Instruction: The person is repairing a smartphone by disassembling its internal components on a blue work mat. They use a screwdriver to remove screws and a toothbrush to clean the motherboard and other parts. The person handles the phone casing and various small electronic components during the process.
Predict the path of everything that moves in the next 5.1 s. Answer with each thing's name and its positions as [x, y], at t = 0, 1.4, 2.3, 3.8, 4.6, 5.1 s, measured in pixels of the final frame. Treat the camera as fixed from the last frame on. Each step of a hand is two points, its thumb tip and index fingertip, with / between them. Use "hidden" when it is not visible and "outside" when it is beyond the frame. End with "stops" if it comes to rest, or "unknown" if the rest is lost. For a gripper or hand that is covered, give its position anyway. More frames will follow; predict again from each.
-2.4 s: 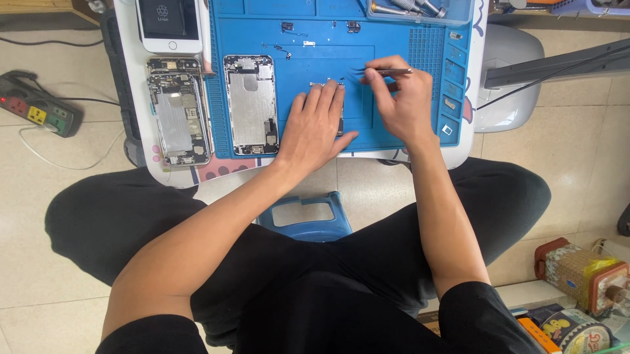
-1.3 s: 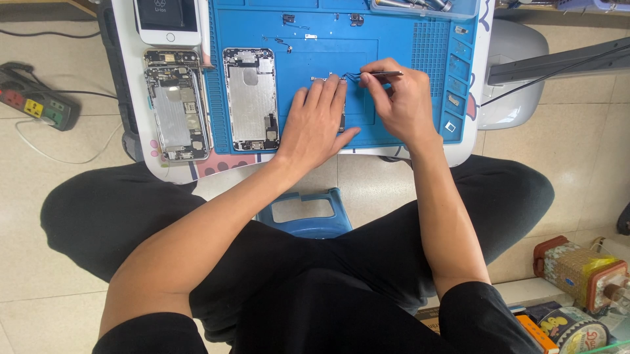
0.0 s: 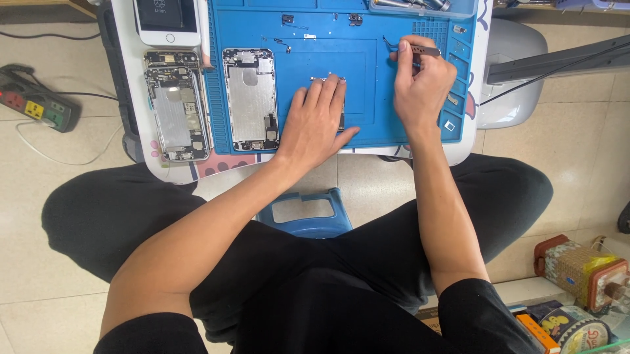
metal tweezers: [413, 48] [412, 46] [428, 46] [422, 57] stops
phone motherboard: [342, 108] [342, 108] [342, 108] [324, 110] [231, 43] [183, 28]
left hand: [361, 127]/[341, 80] [361, 127]/[342, 80] [355, 119]/[339, 74] [332, 113]/[306, 65] [262, 49]/[246, 8] [239, 47]/outside
right hand: [406, 42]/[399, 46] [405, 39]/[397, 45] [424, 74]/[419, 60] [340, 135]/[323, 101] [290, 87]/[280, 87] [245, 91]/[246, 85]

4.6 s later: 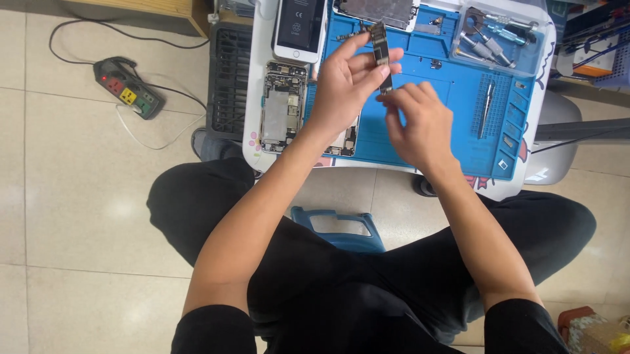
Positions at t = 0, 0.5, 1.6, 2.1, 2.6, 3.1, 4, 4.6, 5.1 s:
phone motherboard: [382, 59] [361, 43] [379, 28] [373, 44] [416, 68] [452, 87] [451, 83] [448, 88] [443, 87]
white and pink toothbrush: [322, 44] hidden [355, 113] [421, 102] [535, 74] [488, 101] [489, 87] [463, 98] [479, 92]
left hand: [387, 69]/[379, 39] [374, 65]/[359, 21] [387, 61]/[363, 8] [375, 72]/[361, 30] [406, 91]/[400, 50] [437, 110]/[443, 60] [433, 111]/[442, 70] [435, 109]/[441, 71] [430, 108]/[437, 69]
right hand: [393, 103]/[384, 101] [340, 104]/[342, 99] [351, 124]/[359, 117] [439, 133]/[431, 132] [541, 84]/[509, 75] [484, 96]/[473, 91] [477, 90]/[466, 87] [461, 94]/[452, 90] [469, 91]/[458, 91]

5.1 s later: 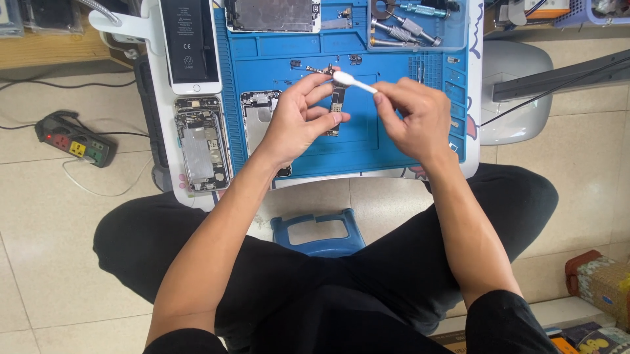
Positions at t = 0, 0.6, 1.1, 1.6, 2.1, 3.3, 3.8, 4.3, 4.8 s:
phone motherboard: [337, 101] [336, 92] [332, 87] [327, 91] [323, 90] [324, 90] [330, 91] [332, 94] [335, 93]
white and pink toothbrush: [381, 94] [374, 108] [375, 108] [366, 122] [366, 121] [373, 108] [375, 105] [374, 105] [386, 90]
left hand: [341, 118]/[339, 74] [340, 110]/[336, 76] [336, 104]/[333, 59] [322, 88]/[328, 67] [318, 86]/[319, 65] [321, 85]/[321, 60] [326, 88]/[330, 66] [328, 91]/[336, 68] [331, 95]/[341, 73]
right hand: [373, 93]/[363, 95] [375, 100]/[362, 98] [374, 102]/[364, 100] [362, 116]/[354, 116] [364, 118]/[355, 120] [367, 109]/[361, 112] [369, 106]/[359, 104] [370, 101]/[361, 100] [384, 89]/[373, 85]

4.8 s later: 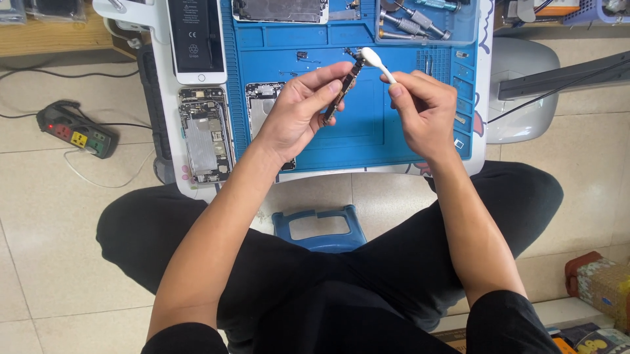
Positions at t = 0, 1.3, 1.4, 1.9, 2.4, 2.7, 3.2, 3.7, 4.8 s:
phone motherboard: [344, 88] [334, 80] [334, 80] [337, 80] [344, 90] [349, 93] stops
white and pink toothbrush: [396, 85] [383, 96] [376, 106] [385, 93] [384, 97] [380, 96] [371, 97] [375, 100] [385, 87]
left hand: [340, 89]/[350, 67] [331, 77]/[334, 55] [331, 76]/[334, 55] [333, 76]/[335, 56] [342, 88]/[346, 60] [350, 93]/[347, 55] stops
right hand: [394, 84]/[382, 80] [376, 97]/[367, 92] [373, 102]/[363, 99] [381, 93]/[372, 93] [380, 94]/[370, 92] [376, 94]/[363, 87] [371, 94]/[365, 79] [372, 95]/[385, 102] [378, 90]/[392, 100]

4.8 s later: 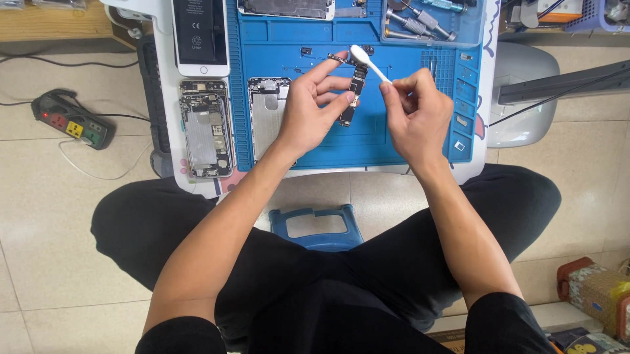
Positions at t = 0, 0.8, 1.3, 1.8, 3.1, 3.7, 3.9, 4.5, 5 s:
phone motherboard: [354, 91] [345, 85] [329, 66] [334, 70] [331, 78] [345, 92] [346, 92] [351, 85] [359, 82]
white and pink toothbrush: [389, 85] [387, 91] [376, 111] [376, 102] [378, 103] [392, 90] [393, 89] [377, 100] [387, 100]
left hand: [353, 94]/[347, 53] [343, 86]/[337, 55] [327, 68]/[322, 40] [332, 71]/[328, 49] [328, 71]/[328, 52] [342, 85]/[347, 64] [344, 86]/[348, 66] [348, 82]/[347, 65] [353, 86]/[347, 63]
right hand: [382, 87]/[396, 98] [383, 90]/[399, 100] [370, 110]/[391, 116] [367, 107]/[387, 113] [372, 102]/[393, 110] [384, 91]/[401, 99] [390, 85]/[407, 94] [346, 117]/[360, 100] [359, 112]/[366, 90]

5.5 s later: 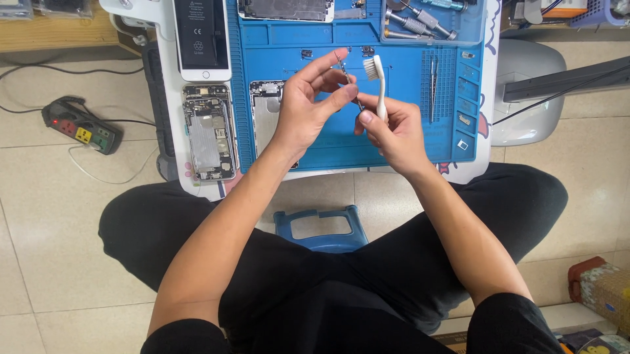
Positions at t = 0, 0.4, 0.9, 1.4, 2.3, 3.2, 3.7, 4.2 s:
phone motherboard: [351, 88] [336, 86] [339, 94] [341, 96] [335, 93] [334, 93] [329, 86] [331, 86]
white and pink toothbrush: [381, 102] [395, 90] [365, 104] [395, 81] [381, 90] [383, 88] [402, 76] [367, 108]
left hand: [354, 87]/[347, 51] [343, 79]/[334, 45] [346, 90]/[341, 57] [350, 87]/[347, 58] [346, 83]/[350, 63] [345, 81]/[350, 62] [336, 70]/[340, 46] [316, 60]/[340, 50]
right hand: [364, 113]/[354, 96] [395, 91]/[386, 87] [368, 100]/[365, 94] [393, 82]/[391, 77] [381, 91]/[377, 86] [381, 88]/[378, 85] [399, 79]/[394, 79] [368, 105]/[365, 105]

